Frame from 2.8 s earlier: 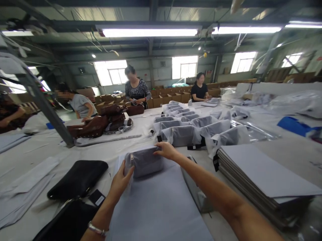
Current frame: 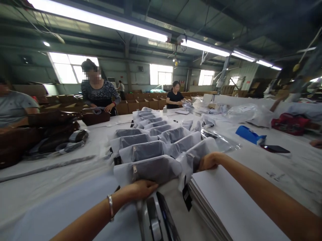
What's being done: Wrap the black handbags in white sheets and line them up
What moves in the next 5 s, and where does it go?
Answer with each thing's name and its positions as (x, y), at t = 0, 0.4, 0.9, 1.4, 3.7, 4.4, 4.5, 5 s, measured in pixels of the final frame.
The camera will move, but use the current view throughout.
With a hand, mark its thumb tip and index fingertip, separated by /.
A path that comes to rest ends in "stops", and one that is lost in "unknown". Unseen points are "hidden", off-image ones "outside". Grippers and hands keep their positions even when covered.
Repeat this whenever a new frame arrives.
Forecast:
handbag wrapped in white sheet: (150, 171) (146, 165) (140, 155) (140, 142) (166, 140) stops
handbag wrapped in white sheet: (199, 157) (194, 157) (185, 149) (177, 142) hidden hidden (188, 137) (188, 137)
left hand: (159, 187)/(157, 189) (153, 179)/(150, 185) (145, 167)/(141, 172) (144, 154)/(143, 152) unknown
right hand: (197, 167)/(199, 168) (188, 173)/(194, 175) unknown

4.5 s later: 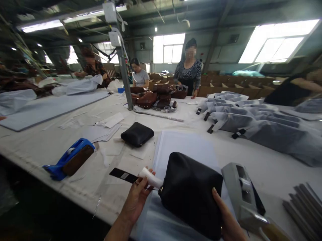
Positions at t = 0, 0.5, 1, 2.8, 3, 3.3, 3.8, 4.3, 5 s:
black handbag with tag: (192, 193) (190, 181) (195, 186) stops
white wrapping sheet: (186, 167) (186, 167) (186, 167) (182, 151) (185, 154) (189, 150) (194, 158) (193, 174) (195, 180)
left hand: (146, 176)/(146, 168) (156, 173)/(155, 167) (154, 182)/(151, 167) unknown
right hand: (212, 187)/(200, 188) (211, 176)/(206, 174) (271, 230)/(264, 218) (195, 140)/(192, 141) (196, 141)/(194, 142) (201, 151)/(196, 149) (208, 168)/(204, 158) (208, 188)/(200, 183) (215, 206)/(205, 199)

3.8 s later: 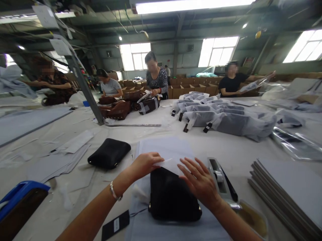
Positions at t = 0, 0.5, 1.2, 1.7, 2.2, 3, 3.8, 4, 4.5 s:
white wrapping sheet: (171, 166) (174, 183) (176, 188) (176, 191) (175, 205) (177, 218) (181, 198) (179, 197) (180, 193)
left hand: (159, 164)/(164, 162) (152, 201)/(160, 200) (157, 214)/(161, 207) (171, 229)/(178, 212) (168, 232)/(173, 213) outside/(173, 212) (163, 220)/(167, 218) (163, 217)/(166, 217) (165, 198)/(164, 196)
right hand: (183, 175)/(177, 166) (188, 195)/(180, 192) (197, 213)/(186, 209) (206, 223)/(192, 214) outside outside (199, 217)/(187, 210) (199, 214)/(189, 204) (189, 201)/(190, 193)

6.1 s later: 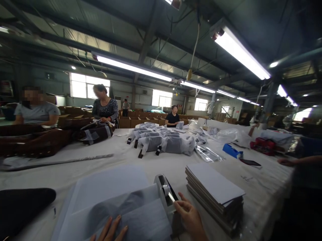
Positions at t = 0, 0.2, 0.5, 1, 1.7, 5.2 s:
strip of clear tape: (172, 197) (175, 201) (177, 208) (180, 219) (180, 220) (185, 224)

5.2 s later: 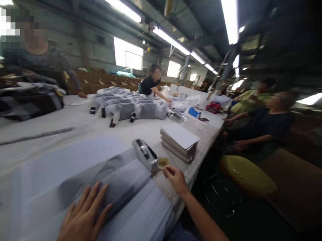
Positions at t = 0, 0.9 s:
strip of clear tape: (160, 167) (81, 192)
right hand: (162, 169)/(162, 170) (89, 192)/(89, 194)

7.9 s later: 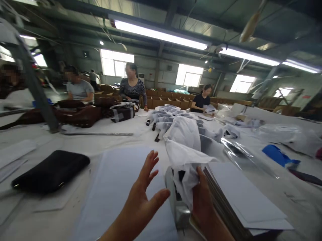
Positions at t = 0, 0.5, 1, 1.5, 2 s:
black handbag with tag: (186, 153) (124, 209) (109, 222) stops
white wrapping sheet: (186, 153) (122, 212) (106, 225) (108, 210) (109, 209)
left hand: (164, 186)/(151, 154) (85, 237)/(96, 206) (87, 236)/(96, 217) (89, 233)/(101, 211) (91, 234)/(100, 205)
right hand: (198, 166)/(183, 163) (139, 227)/(126, 222) outside/(132, 230) (112, 239)/(94, 227) (111, 225)/(102, 212)

